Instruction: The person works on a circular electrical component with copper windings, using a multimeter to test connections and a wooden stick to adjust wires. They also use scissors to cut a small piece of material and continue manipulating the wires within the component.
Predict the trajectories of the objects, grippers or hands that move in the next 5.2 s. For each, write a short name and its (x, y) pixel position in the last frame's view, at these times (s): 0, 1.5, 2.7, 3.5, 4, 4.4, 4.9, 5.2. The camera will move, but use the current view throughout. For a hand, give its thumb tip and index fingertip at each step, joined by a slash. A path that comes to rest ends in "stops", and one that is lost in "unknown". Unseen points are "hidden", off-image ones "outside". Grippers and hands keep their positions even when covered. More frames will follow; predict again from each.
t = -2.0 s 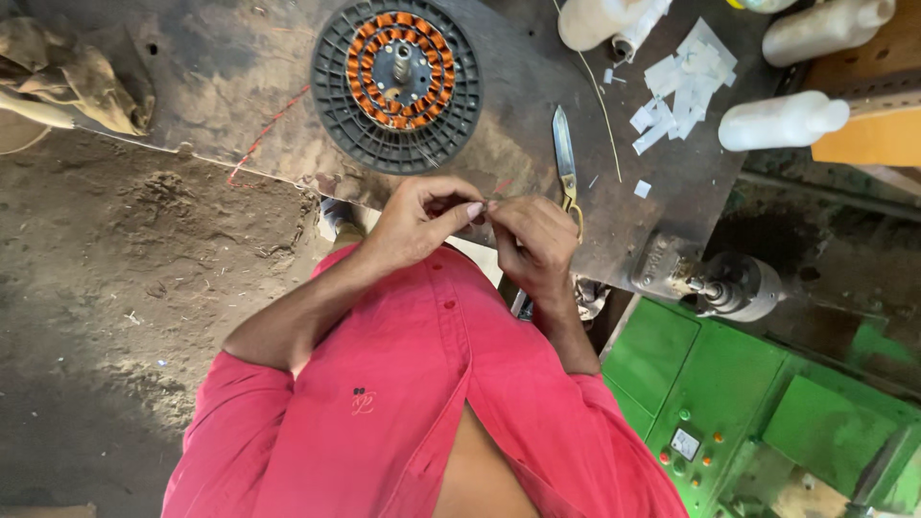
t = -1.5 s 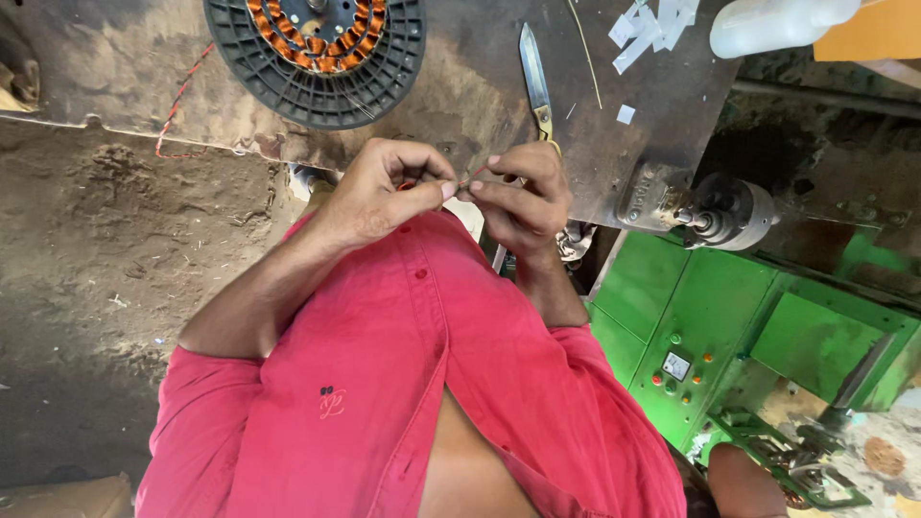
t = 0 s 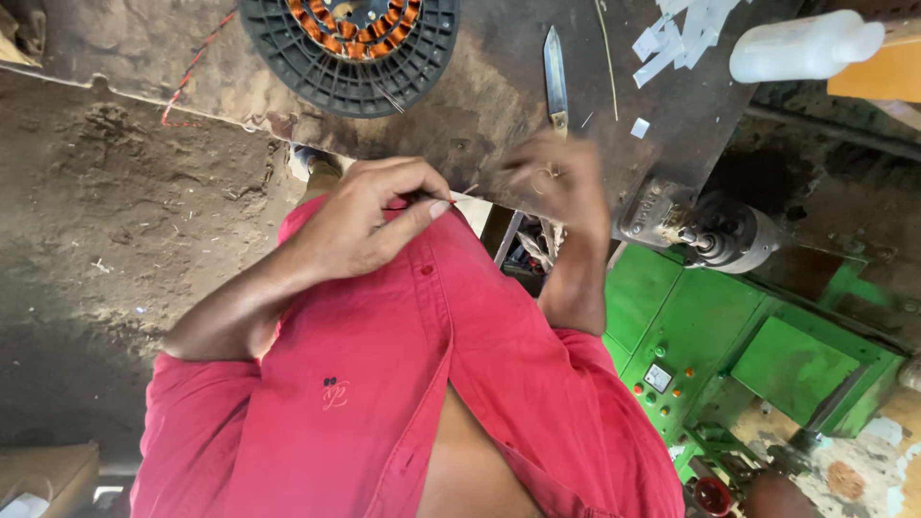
red and black lead wires: (440, 199) (433, 177) (438, 153) (442, 163) (438, 179) (429, 206) (427, 194) (429, 193)
left hand: (438, 210)/(440, 200) (427, 171)/(423, 164) (422, 156)/(420, 150) (424, 165)/(423, 161) (428, 182)/(427, 177) (419, 209)/(425, 207) (417, 195)/(418, 195) (406, 202)/(414, 192)
right hand: (512, 172)/(513, 153) (432, 184)/(432, 175) (441, 167)/(442, 164) (448, 161)/(471, 139) (444, 186)/(447, 171) (440, 212)/(438, 199) (441, 206)/(439, 196) (428, 193)/(425, 189)

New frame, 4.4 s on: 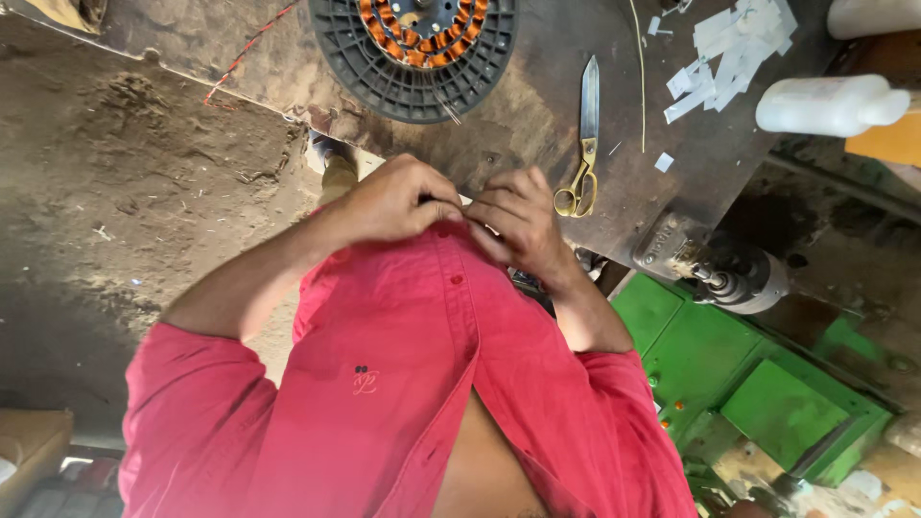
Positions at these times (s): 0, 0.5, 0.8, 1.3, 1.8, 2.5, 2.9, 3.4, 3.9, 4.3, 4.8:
red and black lead wires: (463, 213) (460, 201) (463, 200) (461, 191) (232, 204) (193, 169) (363, 156) (427, 142) (467, 152) (484, 159) (499, 166)
left hand: (454, 215)/(459, 214) (451, 201)/(450, 200) (440, 205)/(449, 197) (444, 200)/(456, 190) (311, 237)/(322, 228) (215, 175)/(202, 170) (367, 165)/(376, 175) (424, 152)/(437, 151) (461, 149)/(462, 136) (458, 161)/(483, 156) (479, 182)/(490, 150)
right hand: (472, 220)/(474, 207) (472, 215)/(473, 205) (462, 200)/(460, 196) (463, 195)/(460, 191) (381, 206)/(382, 205) (213, 175)/(203, 155) (371, 167)/(372, 159) (436, 146)/(442, 144) (489, 165)/(470, 117) (474, 166)/(482, 149) (487, 167)/(509, 155)

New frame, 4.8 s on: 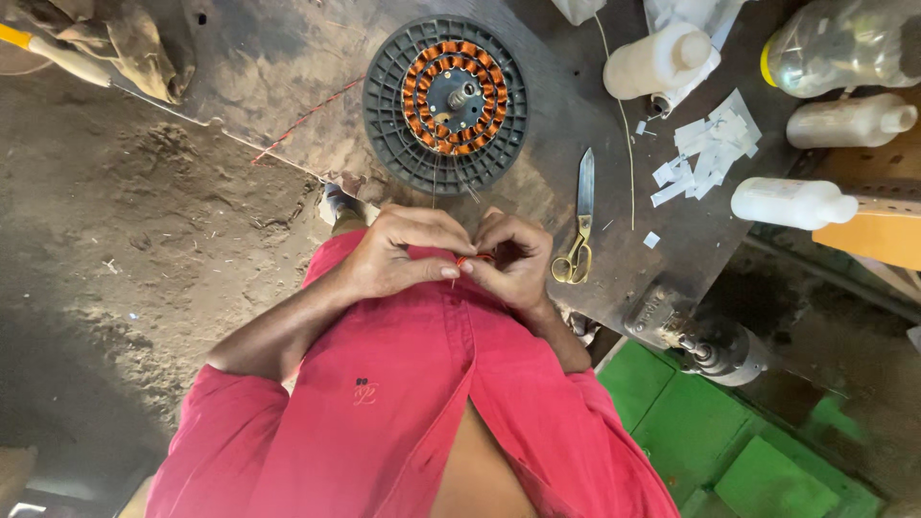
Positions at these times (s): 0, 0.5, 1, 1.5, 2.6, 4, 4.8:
copper-wound stator with metal shaft: (453, 98) (453, 98) (453, 98) (453, 98) (444, 173) (438, 201) (441, 192)
red and black lead wires: (473, 260) (475, 245) (451, 238) (561, 237) (540, 169) (562, 205) (576, 209)
left hand: (456, 273)/(466, 248) (455, 246)/(462, 229) (425, 236)/(440, 230) (450, 274)/(456, 172) (451, 248)/(417, 78) (454, 289)/(425, 123) (452, 284)/(426, 126)
right hand: (463, 261)/(483, 252) (457, 240)/(481, 244) (462, 247)/(456, 230) (569, 243)/(559, 229) (548, 169)/(540, 152) (568, 219)/(564, 203) (580, 233)/(578, 190)

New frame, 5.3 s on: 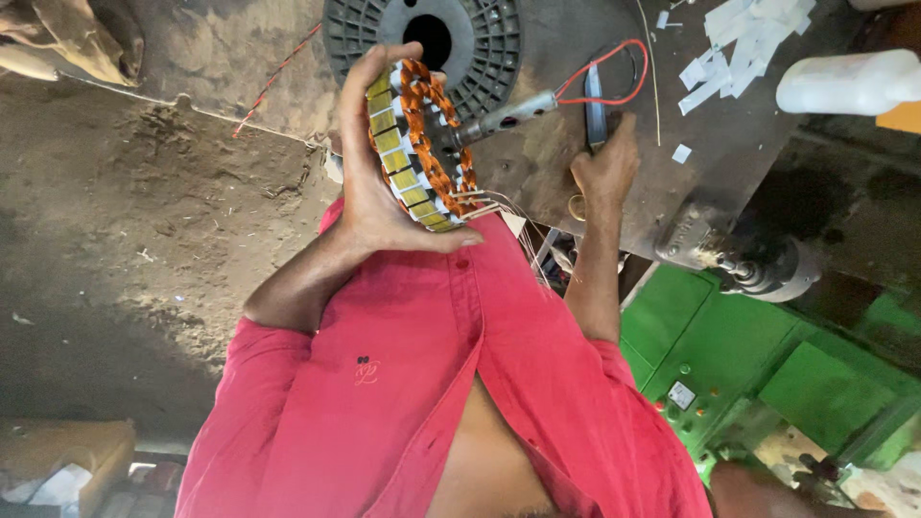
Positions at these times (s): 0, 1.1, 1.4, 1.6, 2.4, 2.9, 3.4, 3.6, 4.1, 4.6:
copper-wound stator with metal shaft: (420, 144) (438, 154) (447, 157) (445, 152) (426, 142) (444, 96) (441, 36) (442, 36) (451, 42) (444, 44)
red and black lead wires: (610, 75) (642, 48) (629, 52) (624, 52) (608, 82) (604, 54) (504, 24) (487, 32) (492, 42) (474, 54)
brass-handled scissors: (596, 129) (589, 178) (608, 182) (596, 176) (572, 140) (621, 166) stops
left hand: (475, 239)/(372, 64) (537, 212)/(383, 124) (446, 174)/(395, 83) (490, 149)/(433, 166) (445, 226)/(389, 50) (443, 180)/outside (432, 65)/(426, 35) (435, 68)/(431, 54) (432, 69)/(430, 53) (437, 73)/(437, 63)
right hand: (589, 148)/(613, 115) (544, 206)/(587, 157) (561, 198)/(605, 154) (549, 194)/(590, 146) (554, 145)/(564, 132) (474, 83)/(475, 82) (422, 48)/(446, 30) (444, 50)/(457, 21) (473, 40)/(474, 37) (468, 46)/(468, 47)

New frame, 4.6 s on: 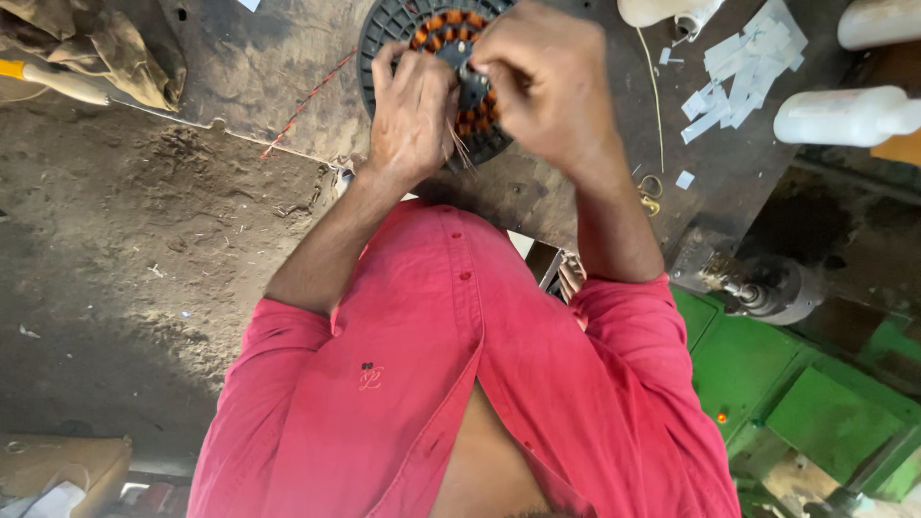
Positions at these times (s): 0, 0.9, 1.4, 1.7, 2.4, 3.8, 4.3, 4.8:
copper-wound stator with metal shaft: (458, 65) (440, 65) (463, 81) (481, 96) (489, 109) (424, 112) (432, 109) (415, 81)
black ribbed plastic spool: (446, 75) (446, 75) (461, 78) (474, 85) (494, 95) (419, 101) stops
red and black lead wires: (486, 69) (461, 68) (463, 69) (455, 94) (496, 101) (490, 137) (488, 152) (400, 81)
left hand: (451, 90)/(451, 80) (449, 93)/(444, 87) (451, 105)/(450, 104) (465, 121)/(470, 120) (477, 139)/(482, 142) unknown
right hand: (480, 62)/(480, 62) (445, 86)/(453, 65) (533, 86)/(553, 51) (535, 108)/(557, 79) (553, 117)/(588, 86) (443, 152)/(446, 140) (443, 147)/(449, 137) (414, 135)/(424, 118)

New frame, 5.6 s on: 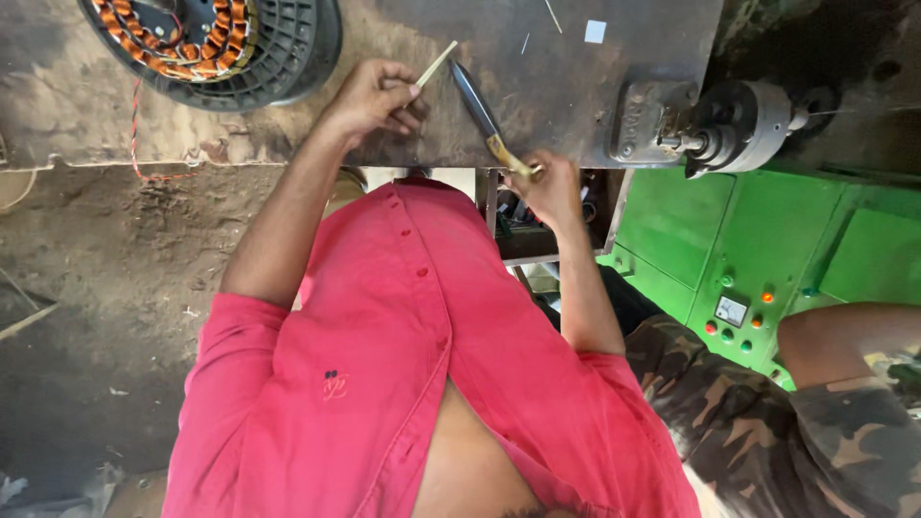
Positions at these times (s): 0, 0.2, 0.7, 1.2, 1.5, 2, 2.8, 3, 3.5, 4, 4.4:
brass-handled scissors: (492, 132) (486, 167) (462, 153) (452, 139) (448, 142) (497, 133) (484, 155) (477, 148) (477, 122) (477, 113) (509, 46)
thin cream insulation sleeve: (433, 68) (440, 74) (450, 86) (449, 89) (445, 90) (444, 69) (445, 81) (445, 91) (455, 82) (443, 75) (407, 14)
left hand: (414, 93)/(419, 94) (418, 94)/(423, 96) (420, 102)/(424, 108) (419, 102)/(423, 106) (417, 100)/(419, 106) (419, 81)/(419, 74) (429, 96)/(434, 97) (424, 105)/(434, 103) (435, 93)/(446, 91) (435, 80)/(443, 82) (407, 23)/(411, 22)
right hand: (514, 176)/(524, 167) (530, 210)/(509, 203) (485, 186)/(479, 196) (462, 166)/(466, 179) (447, 173)/(458, 183) (508, 175)/(494, 182) (504, 199)/(504, 204) (500, 185)/(494, 188) (488, 161)/(494, 170) (477, 159)/(492, 165) (505, 98)/(517, 94)

